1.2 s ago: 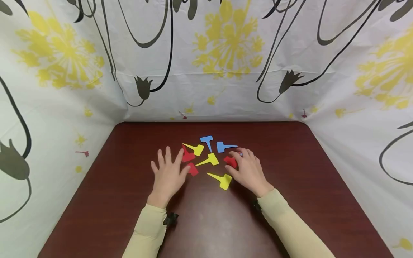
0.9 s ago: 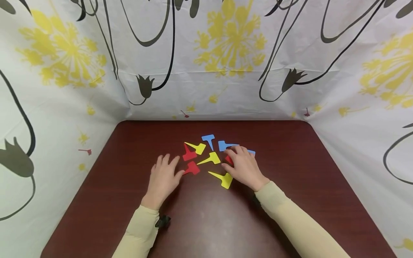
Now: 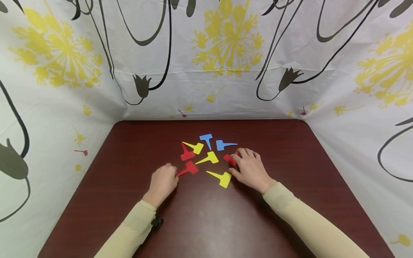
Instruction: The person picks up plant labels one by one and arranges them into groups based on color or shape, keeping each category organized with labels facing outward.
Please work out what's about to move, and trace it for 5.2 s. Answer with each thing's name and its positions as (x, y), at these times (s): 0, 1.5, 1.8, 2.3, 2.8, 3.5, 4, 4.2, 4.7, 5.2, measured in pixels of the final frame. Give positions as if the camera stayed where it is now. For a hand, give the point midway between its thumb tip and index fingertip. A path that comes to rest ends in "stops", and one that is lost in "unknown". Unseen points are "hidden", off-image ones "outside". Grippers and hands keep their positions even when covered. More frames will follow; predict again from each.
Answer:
red T-shaped plant label: (190, 168) (149, 175) (148, 177) stops
left hand: (180, 178) (141, 190) (142, 193) (146, 196) (145, 191) (157, 174) (150, 187) stops
right hand: (234, 164) (239, 165) (240, 165) (240, 165) (240, 164) (239, 160) (234, 159) (232, 159) (223, 156) (204, 148)

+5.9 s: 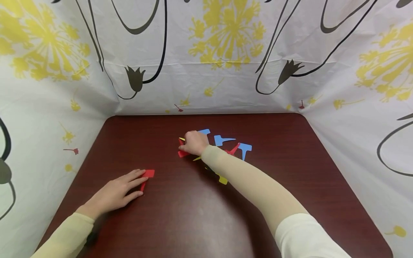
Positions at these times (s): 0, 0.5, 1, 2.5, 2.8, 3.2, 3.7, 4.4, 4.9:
red T-shaped plant label: (183, 151) (181, 150) (176, 166) (162, 182) (160, 182) (161, 177) stops
left hand: (147, 186) (147, 185) (148, 186) (147, 185) (146, 185) (147, 185) (146, 185) (157, 183) (169, 187)
right hand: (187, 147) (186, 151) (183, 166) (165, 178) (163, 178) (170, 174) (169, 173) (196, 152) (230, 146)

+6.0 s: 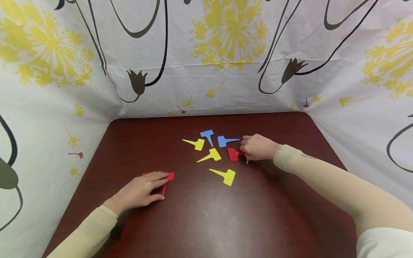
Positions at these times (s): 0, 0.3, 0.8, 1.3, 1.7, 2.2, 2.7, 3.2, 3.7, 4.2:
red T-shaped plant label: (234, 154) (230, 153) (208, 161) (194, 171) (187, 172) (185, 174) (186, 175) (184, 176) (181, 178) (180, 178)
right hand: (250, 152) (247, 152) (226, 160) (210, 171) (203, 177) (193, 170) (190, 172) (190, 172) (190, 174) (189, 175)

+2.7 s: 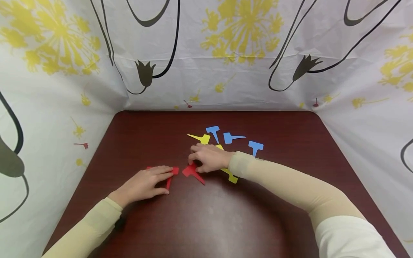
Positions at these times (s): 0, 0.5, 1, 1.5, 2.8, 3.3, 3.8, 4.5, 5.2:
yellow T-shaped plant label: (232, 176) (232, 176) hidden hidden (233, 175) (233, 175) (226, 172) (218, 180) (223, 173)
left hand: (175, 184) (175, 183) (176, 183) (176, 183) (195, 183) stops
right hand: (196, 168) (196, 168) (196, 170) (195, 172) (228, 170) (229, 172) (229, 173) (221, 181) (230, 173)

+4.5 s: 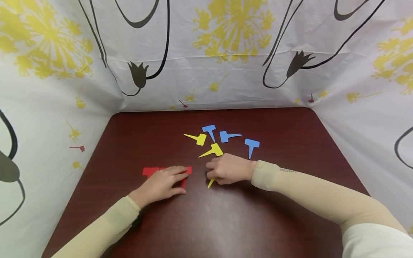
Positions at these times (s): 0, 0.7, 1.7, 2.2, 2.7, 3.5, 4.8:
yellow T-shaped plant label: (213, 179) (218, 171) (212, 168) (204, 171) stops
right hand: (217, 180) (226, 172) (219, 169) (212, 171) (206, 172) (206, 172) (215, 152)

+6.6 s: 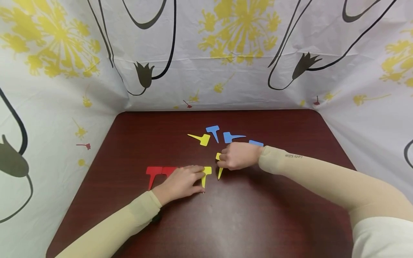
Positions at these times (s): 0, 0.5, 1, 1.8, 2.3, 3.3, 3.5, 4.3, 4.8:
yellow T-shaped plant label: (221, 162) (221, 170) (219, 172) stops
right hand: (227, 163) (225, 171) (224, 172) (221, 174) (215, 151) (200, 137) (199, 138) (200, 140) (206, 144)

